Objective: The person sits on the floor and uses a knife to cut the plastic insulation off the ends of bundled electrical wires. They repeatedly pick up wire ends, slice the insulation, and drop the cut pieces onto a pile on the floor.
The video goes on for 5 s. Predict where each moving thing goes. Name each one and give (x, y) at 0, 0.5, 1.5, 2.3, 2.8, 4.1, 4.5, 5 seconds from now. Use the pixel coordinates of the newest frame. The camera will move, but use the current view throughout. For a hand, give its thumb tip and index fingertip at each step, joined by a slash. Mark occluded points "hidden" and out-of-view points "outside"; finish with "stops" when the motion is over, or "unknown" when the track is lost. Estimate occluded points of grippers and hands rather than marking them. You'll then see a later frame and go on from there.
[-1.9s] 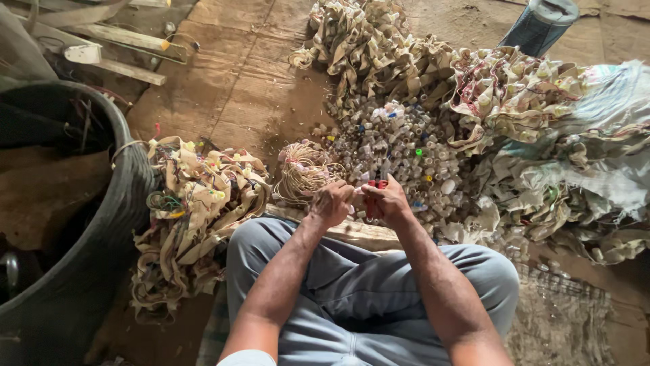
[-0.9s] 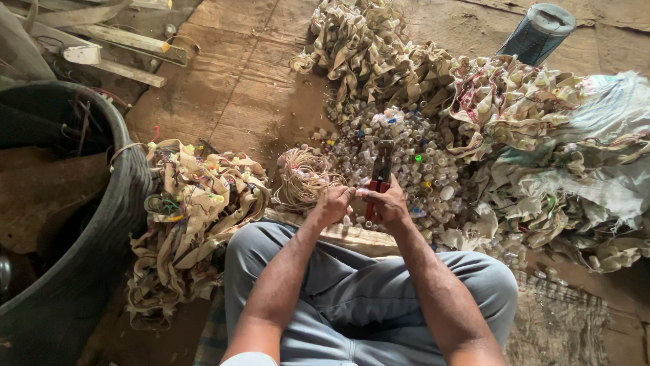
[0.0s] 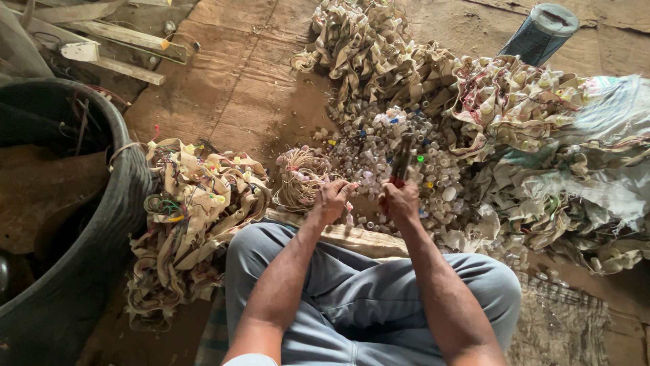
red-handled wire stripper: (397, 177) (393, 179) (364, 195) (358, 195) (361, 194) (369, 219) stops
left hand: (352, 185)/(354, 191) (349, 196)/(349, 196) (329, 164)/(328, 161) (337, 169)/(341, 164) (336, 175)/(344, 166) (349, 202)/(347, 200) (347, 193)/(352, 194) (349, 192)/(353, 191)
right hand: (385, 181)/(395, 169) (375, 187)/(389, 177) (364, 207)/(360, 206) (361, 212)/(355, 197) (359, 207)/(357, 212) (364, 195)/(369, 192) (361, 189)/(358, 188) (362, 188)/(358, 189)

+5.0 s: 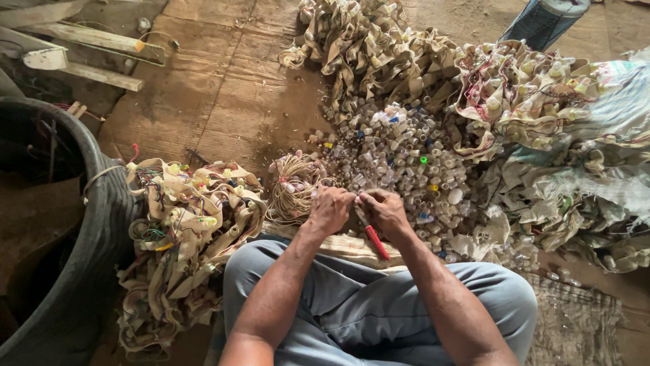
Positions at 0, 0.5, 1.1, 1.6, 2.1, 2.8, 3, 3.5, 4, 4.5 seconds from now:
red-handled wire stripper: (369, 228) (369, 228) (369, 225) (363, 206) (358, 208) (355, 205) (366, 201) (371, 214) (372, 227) (372, 227)
left hand: (347, 200)/(352, 199) (344, 200)/(349, 197) (344, 187)/(350, 184) (339, 184)/(340, 179) (333, 179)/(328, 162) (335, 183)/(333, 162) (330, 178)/(327, 162) (344, 181)/(344, 178) (354, 192)/(357, 200) (352, 196)/(358, 194)
right hand: (361, 196)/(357, 197) (364, 194)/(362, 196) (365, 228)/(385, 213) (365, 226)/(364, 222) (365, 229)/(364, 227) (356, 223)/(362, 218) (359, 209)/(362, 219) (363, 225)/(368, 227) (375, 185)/(369, 197) (367, 201)/(368, 192)

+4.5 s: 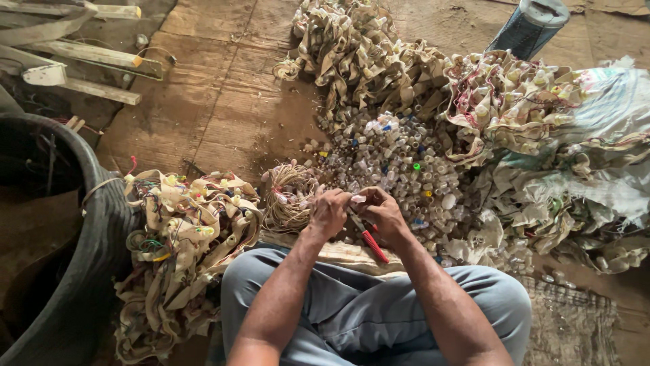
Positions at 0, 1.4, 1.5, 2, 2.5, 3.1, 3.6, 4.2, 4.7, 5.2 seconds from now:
red-handled wire stripper: (365, 230) (365, 230) (365, 230) (361, 219) (346, 212) (347, 208) (346, 208) (362, 210) (365, 231) (363, 231)
left hand: (343, 202)/(350, 199) (348, 199)/(350, 197) (343, 194)/(345, 196) (331, 181)/(330, 180) (324, 176)/(322, 173) (329, 182)/(329, 185) (327, 182)/(328, 184) (326, 193)/(326, 190) (323, 201)/(320, 202) (338, 203)/(340, 195)
right hand: (358, 206)/(359, 197) (363, 193)/(360, 200) (362, 196)/(362, 202) (361, 230)/(365, 233) (351, 231)/(347, 227) (352, 227)/(354, 222) (343, 216)/(346, 223) (355, 213)/(359, 223) (361, 226)/(372, 220) (348, 204)/(346, 194)

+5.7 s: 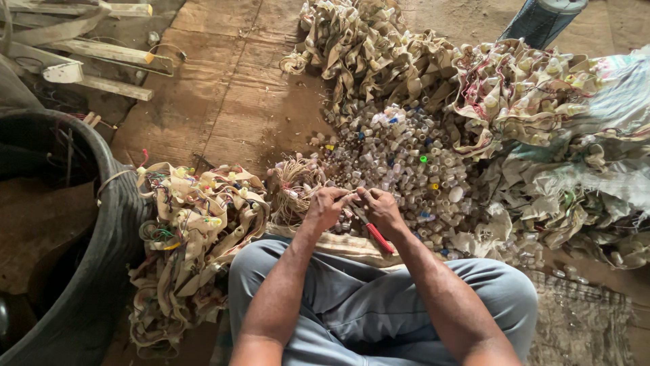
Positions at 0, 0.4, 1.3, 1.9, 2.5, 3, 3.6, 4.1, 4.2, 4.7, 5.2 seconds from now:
red-handled wire stripper: (371, 226) (371, 226) (371, 226) (371, 226) (371, 226) (371, 226) (368, 219) (353, 205) (350, 205) (351, 207) (361, 207)
left hand: (353, 197)/(349, 193) (350, 198)/(351, 198) (347, 197)/(348, 200) (349, 199)/(351, 200) (347, 201)/(347, 202) (352, 197)/(353, 195) (336, 183)/(337, 181) (324, 177)/(329, 176) (325, 177)/(330, 176) stops
right hand: (360, 190)/(361, 204) (358, 187)/(353, 197) (362, 198)/(362, 191) (360, 195)/(356, 192) (363, 196)/(361, 194) (359, 200)/(360, 195) (369, 231)/(379, 227) (354, 223)/(360, 222) (355, 227)/(359, 229) (357, 228)/(359, 228) (353, 210)/(358, 228)

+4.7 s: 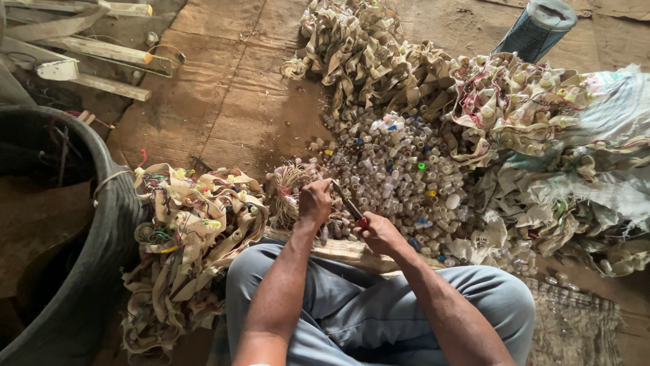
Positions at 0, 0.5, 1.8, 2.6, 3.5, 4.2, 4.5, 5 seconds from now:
red-handled wire stripper: (352, 209) (363, 210) (368, 225) (370, 221) (369, 222) (363, 207) (360, 212) (358, 210)
left hand: (329, 184)/(332, 182) (327, 181)/(333, 184) (331, 200)/(330, 203) (344, 210)/(343, 207) (349, 191)/(349, 189) (324, 175)/(326, 174) (328, 178)/(329, 176) (326, 180)/(328, 176)
right hand: (357, 231)/(360, 231) (354, 213)/(359, 230) (362, 208)/(365, 205) (364, 192)/(362, 190) (370, 228)/(385, 221) (366, 227)/(366, 225) (363, 228)/(362, 226) (364, 230)/(353, 222)

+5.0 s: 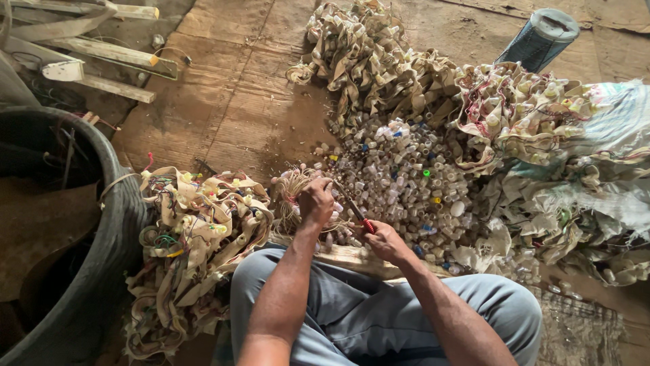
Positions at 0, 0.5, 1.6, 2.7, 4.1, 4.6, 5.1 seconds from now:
red-handled wire stripper: (360, 215) (355, 212) (375, 198) (375, 226) (375, 226) (375, 226) (369, 217)
left hand: (328, 184)/(330, 180) (329, 183)/(331, 181) (328, 177)/(329, 172) (351, 199)/(352, 193) (352, 195)/(351, 195) (353, 199)/(353, 195) (334, 192)/(338, 190)
right hand: (365, 235)/(354, 227) (352, 229)/(361, 239) (373, 215)/(372, 217) (366, 194)/(360, 194) (378, 186)/(380, 177) (363, 193)/(357, 199) (366, 230)/(372, 236)

